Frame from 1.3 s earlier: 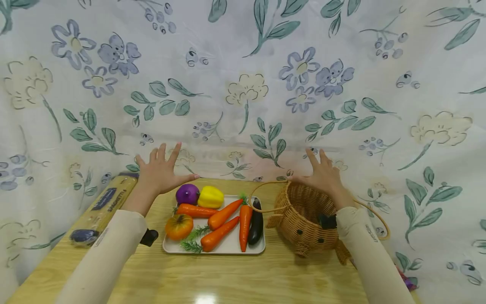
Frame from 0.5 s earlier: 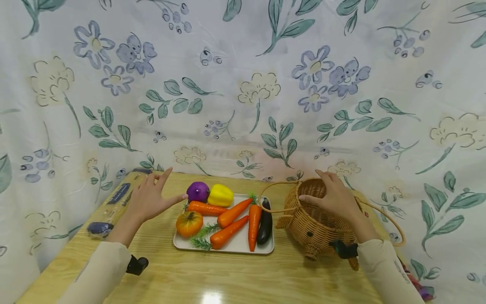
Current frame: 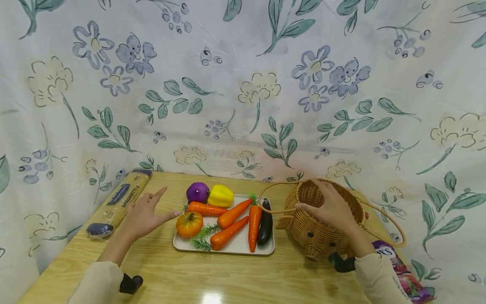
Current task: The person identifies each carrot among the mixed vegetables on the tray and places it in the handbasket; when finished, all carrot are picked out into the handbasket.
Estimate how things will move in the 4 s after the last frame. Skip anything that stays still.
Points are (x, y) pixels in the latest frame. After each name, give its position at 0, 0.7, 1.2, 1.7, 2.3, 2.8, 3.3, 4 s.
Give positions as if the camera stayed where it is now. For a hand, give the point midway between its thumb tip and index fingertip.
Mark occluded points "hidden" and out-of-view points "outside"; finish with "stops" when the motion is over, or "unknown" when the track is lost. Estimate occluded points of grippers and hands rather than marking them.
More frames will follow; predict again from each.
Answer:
orange toy carrot: (207, 209) (207, 209) (207, 209) (207, 209) (207, 209) (207, 209) (197, 209) (195, 211)
left hand: (166, 199) (169, 222) (173, 229) stops
right hand: (300, 191) (291, 203) (274, 206) (220, 197) (196, 200) (191, 203) (187, 206) (186, 210)

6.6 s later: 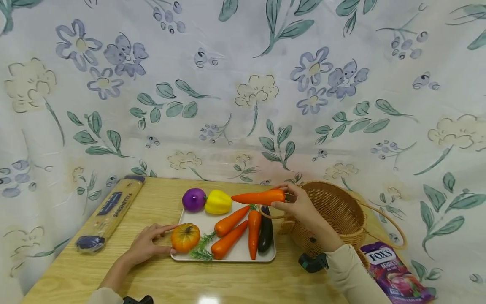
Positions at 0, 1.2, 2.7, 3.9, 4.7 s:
orange toy carrot: (260, 198) (303, 182) (321, 192) (315, 204) (316, 213)
right hand: (268, 196) (311, 182) (326, 189) (317, 204) (318, 216)

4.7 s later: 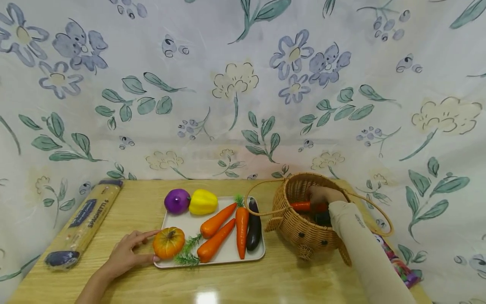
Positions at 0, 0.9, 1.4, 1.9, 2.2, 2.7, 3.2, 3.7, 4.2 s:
orange toy carrot: (241, 231) (241, 231) (241, 231) (241, 231) (241, 231) (240, 234) (239, 234) (236, 233) (225, 227)
right hand: (306, 208) (303, 198) (278, 192) (241, 210) (232, 214) (232, 217) (231, 220) (232, 221) (226, 219)

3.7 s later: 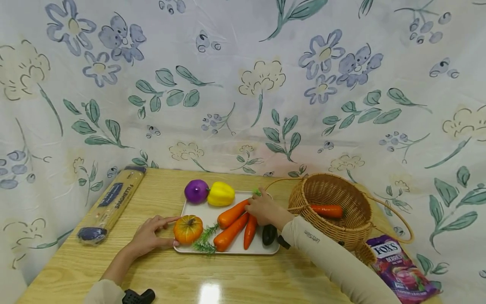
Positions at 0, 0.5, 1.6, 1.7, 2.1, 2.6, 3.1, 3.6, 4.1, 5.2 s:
orange toy carrot: (251, 226) (243, 220) (238, 209) (241, 207) (259, 200) (288, 190) (315, 186) (332, 184) (327, 187) (320, 198)
right hand: (248, 215) (243, 212) (240, 211) (243, 209) (261, 202) (289, 192) (315, 188) (334, 187) (324, 191) (317, 200)

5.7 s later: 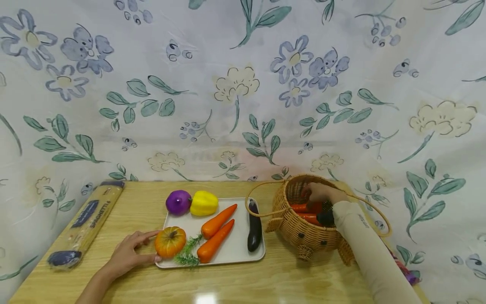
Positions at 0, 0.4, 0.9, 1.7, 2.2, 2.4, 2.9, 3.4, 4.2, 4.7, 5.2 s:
orange toy carrot: (215, 241) (215, 241) (215, 241) (218, 238) (222, 235) (226, 233) (228, 227) (222, 223) (223, 230) (234, 222) (245, 212)
right hand: (300, 201) (291, 193) (233, 221) (204, 243) (212, 239) (215, 240) (219, 234) (217, 230) (224, 234) (237, 223) (250, 213)

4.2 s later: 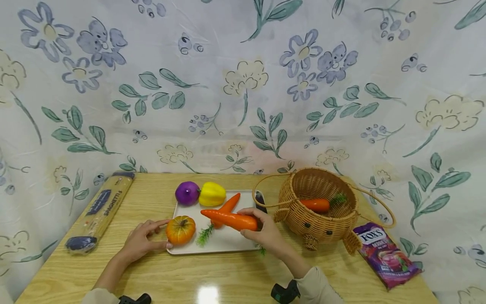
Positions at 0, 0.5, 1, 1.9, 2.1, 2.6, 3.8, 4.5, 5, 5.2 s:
orange toy carrot: (232, 220) (242, 212) (254, 202) (297, 180) (304, 177) (316, 177) (312, 187) (310, 192) stops
right hand: (233, 222) (246, 212) (259, 202) (300, 179) (307, 177) (319, 175) (311, 185) (305, 191) stops

